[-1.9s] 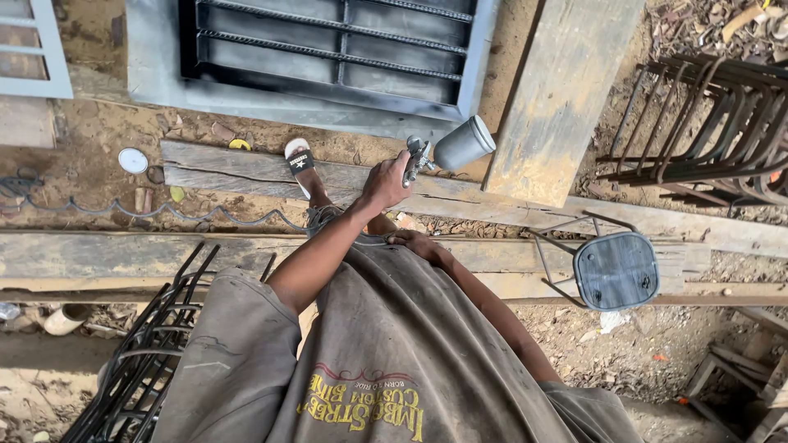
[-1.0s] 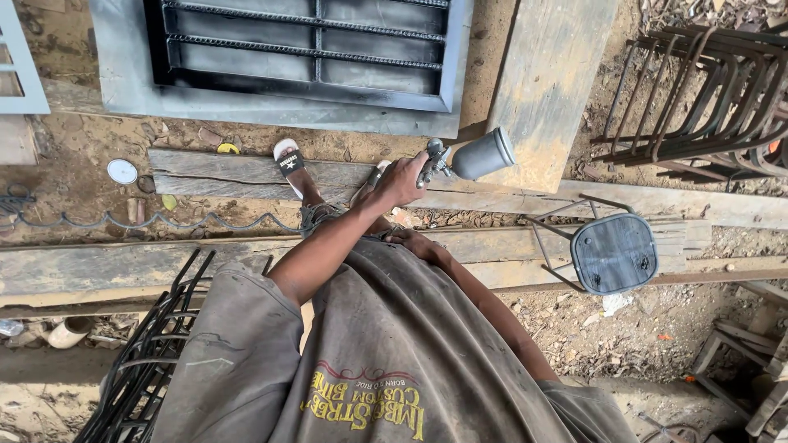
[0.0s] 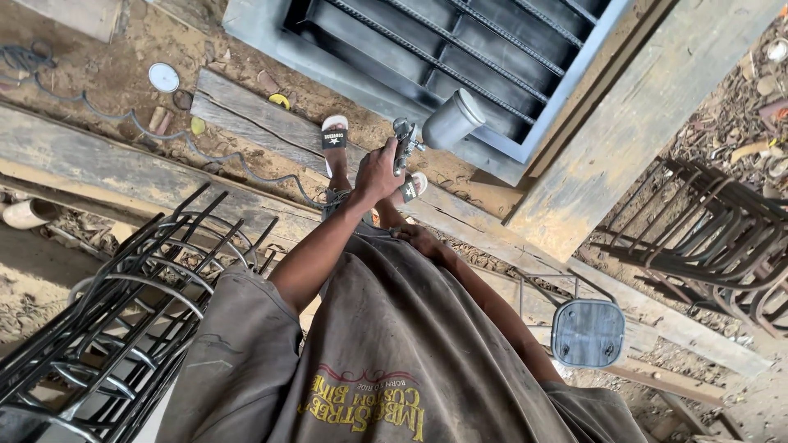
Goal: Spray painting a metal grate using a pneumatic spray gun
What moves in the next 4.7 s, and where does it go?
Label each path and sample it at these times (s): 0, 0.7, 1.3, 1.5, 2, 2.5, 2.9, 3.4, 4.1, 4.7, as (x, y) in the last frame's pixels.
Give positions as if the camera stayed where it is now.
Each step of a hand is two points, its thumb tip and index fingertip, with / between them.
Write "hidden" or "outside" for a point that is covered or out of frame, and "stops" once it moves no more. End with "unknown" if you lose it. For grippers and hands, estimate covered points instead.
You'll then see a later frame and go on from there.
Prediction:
silver pneumatic spray gun: (428, 130) (389, 116) (373, 103) (382, 107) (372, 95) (383, 90) (412, 102) (451, 126) (499, 161) (521, 174)
coiled grey air hose: (234, 155) (229, 162) (231, 159) (230, 158) (233, 155) (235, 152) (238, 145) (245, 147) (256, 145) (256, 147)
left hand: (403, 165)/(398, 152) (377, 160)/(367, 146) (360, 148)/(352, 138) (367, 155)/(357, 140) (360, 141)/(353, 130) (367, 135)/(357, 123) (391, 143)/(384, 130) (419, 157)/(415, 145) (462, 179)/(463, 168) (479, 190)/(484, 176)

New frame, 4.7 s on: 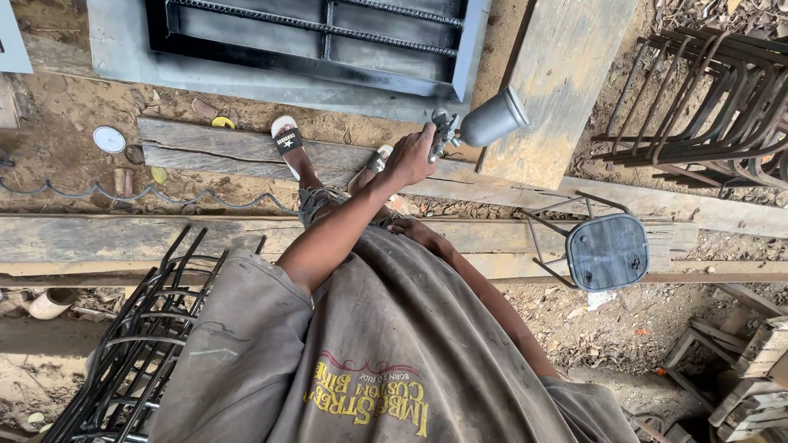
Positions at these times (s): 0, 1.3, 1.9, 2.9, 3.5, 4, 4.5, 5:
silver pneumatic spray gun: (468, 127) (388, 100) (402, 145) (416, 139) (421, 140) (383, 125) (351, 119) (400, 133)
coiled grey air hose: (207, 192) (202, 198) (202, 208) stops
left hand: (433, 157)/(433, 141) (372, 147)/(365, 131) (381, 187)/(369, 163) (395, 179)/(387, 163) (397, 176)/(390, 159) (371, 170)/(362, 155) (350, 168)/(335, 154) (382, 174)/(375, 158)
right hand: (379, 226)/(379, 229) (377, 230)/(381, 235) (386, 241)/(393, 241) (393, 236)/(398, 236) stops

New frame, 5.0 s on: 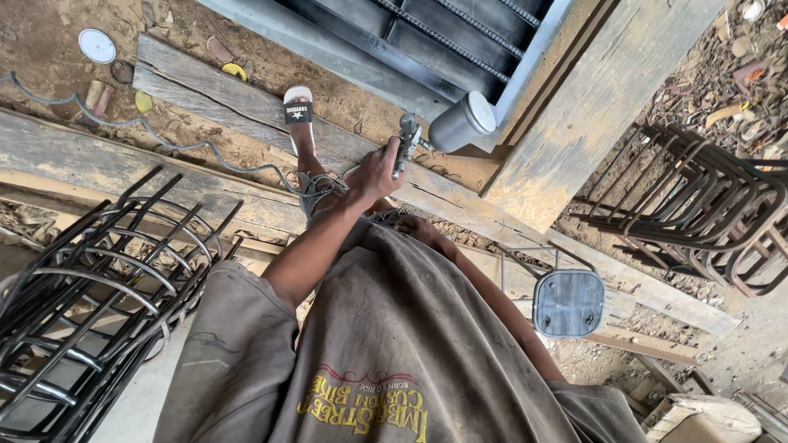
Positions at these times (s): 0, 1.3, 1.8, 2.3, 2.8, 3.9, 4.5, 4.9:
silver pneumatic spray gun: (436, 132) (469, 159) (430, 129) (400, 107) (413, 108) (386, 82) (309, 33) (333, 30)
coiled grey air hose: (209, 144) (207, 136) (204, 147) (208, 146) (208, 145) (206, 138) (192, 141) (192, 145)
left hand: (405, 166)/(402, 149) (429, 178)/(431, 165) (401, 164)/(398, 150) (380, 150)/(373, 137) (389, 148)/(387, 133) (366, 126)/(360, 114) (315, 79)/(300, 65) (329, 77)/(315, 61)
right hand: (396, 229)/(394, 228) (397, 230)/(395, 227) (397, 230)/(394, 227) (399, 228)/(395, 224) (399, 228)/(394, 224) (390, 212)/(389, 210) (377, 224)/(373, 213) (378, 223)/(372, 216)

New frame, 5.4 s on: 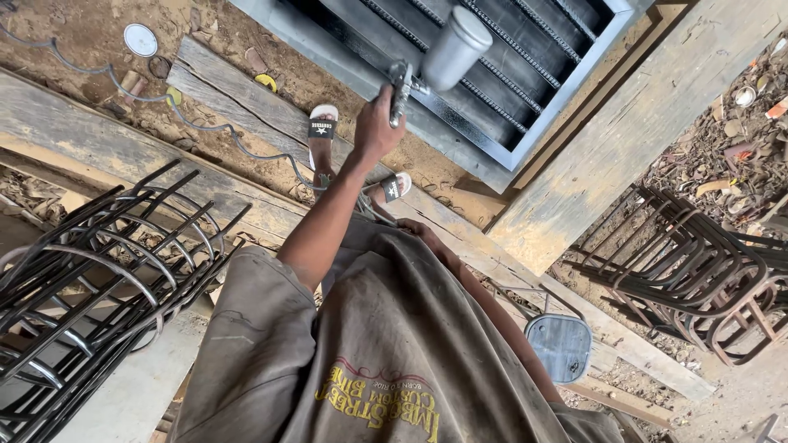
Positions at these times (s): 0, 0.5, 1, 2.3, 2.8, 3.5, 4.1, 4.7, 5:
silver pneumatic spray gun: (430, 71) (426, 92) (470, 144) (414, 110) (448, 139) (515, 209) (541, 175) (540, 190) (562, 158)
coiled grey air hose: (229, 126) (229, 124) (233, 122) (228, 126) (232, 121) (253, 119) (262, 124) (270, 114) (274, 115)
left hand: (399, 111)/(395, 89) (400, 134)/(397, 116) (433, 169)/(434, 154) (390, 156)/(383, 136) (414, 168)/(414, 150) (473, 205)/(482, 197) (495, 181)/(505, 172) (496, 194)/(505, 184) (516, 166)/(527, 154)

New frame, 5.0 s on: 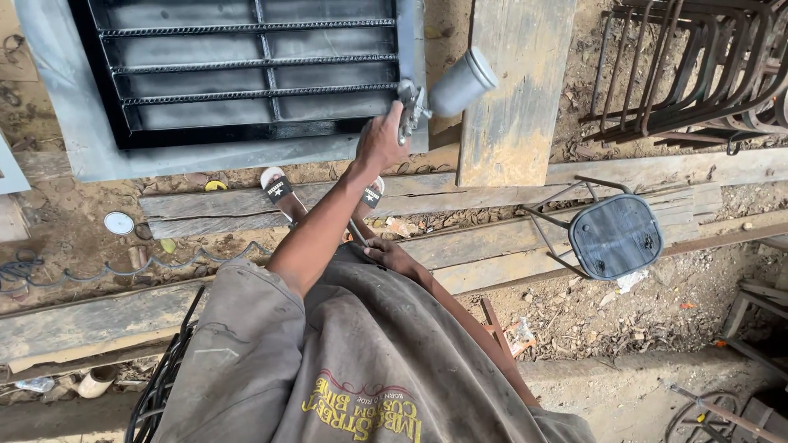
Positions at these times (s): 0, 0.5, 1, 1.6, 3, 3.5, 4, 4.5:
silver pneumatic spray gun: (437, 97) (427, 103) (358, 106) (308, 109) (325, 4) outside outside outside
coiled grey air hose: (203, 250) (192, 251) (195, 266) (191, 267) (158, 235) (124, 220) (118, 216) (106, 212)
left hand: (406, 135)/(405, 119) (401, 141)/(395, 126) (346, 151)/(338, 137) (307, 159)/(298, 147) (308, 67)/(297, 38) (305, 38)/(295, 14) (257, 31)/(250, 19) (226, 31)/(207, 15)
right hand: (364, 253)/(360, 249) (363, 254)/(361, 253) (359, 256)/(360, 258) (360, 251)/(357, 253) (323, 201)/(315, 198) (291, 183)/(309, 196) (286, 184)/(302, 195) (276, 174)/(294, 188)

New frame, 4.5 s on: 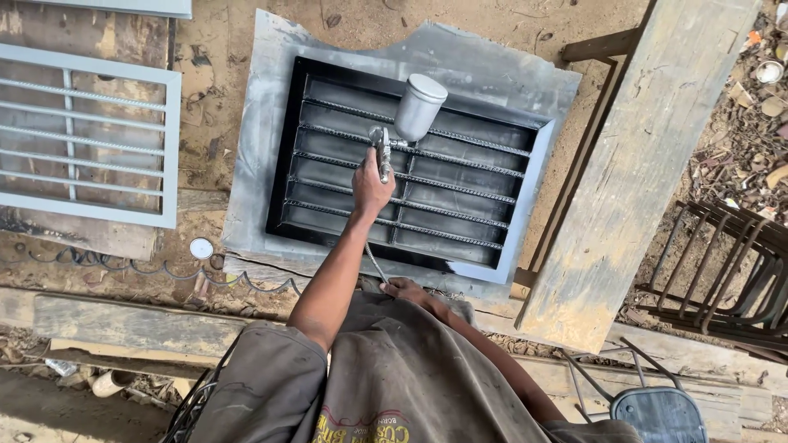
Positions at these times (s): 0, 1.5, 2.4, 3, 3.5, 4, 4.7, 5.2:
silver pneumatic spray gun: (403, 126) (516, 162) (333, 100) (318, 142) (316, 211) (230, 240) (286, 218) (244, 229)
coiled grey air hose: (244, 273) (265, 269) (204, 272) (191, 295) (191, 310) (129, 322) (216, 293) (181, 254)
left hand: (388, 166)/(378, 150) (480, 187)/(481, 168) (322, 138)/(315, 127) (312, 176)/(298, 162) (304, 247)/(300, 234) (259, 293)/(249, 289) (297, 277)/(287, 267) (280, 284)/(272, 283)
right hand: (380, 279)/(390, 296) (404, 278)/(402, 294) (327, 266)/(335, 276) (322, 301)/(328, 314) (322, 333)/(327, 330) (326, 304)/(324, 299) (528, 187)/(529, 185) (524, 201)/(511, 212)

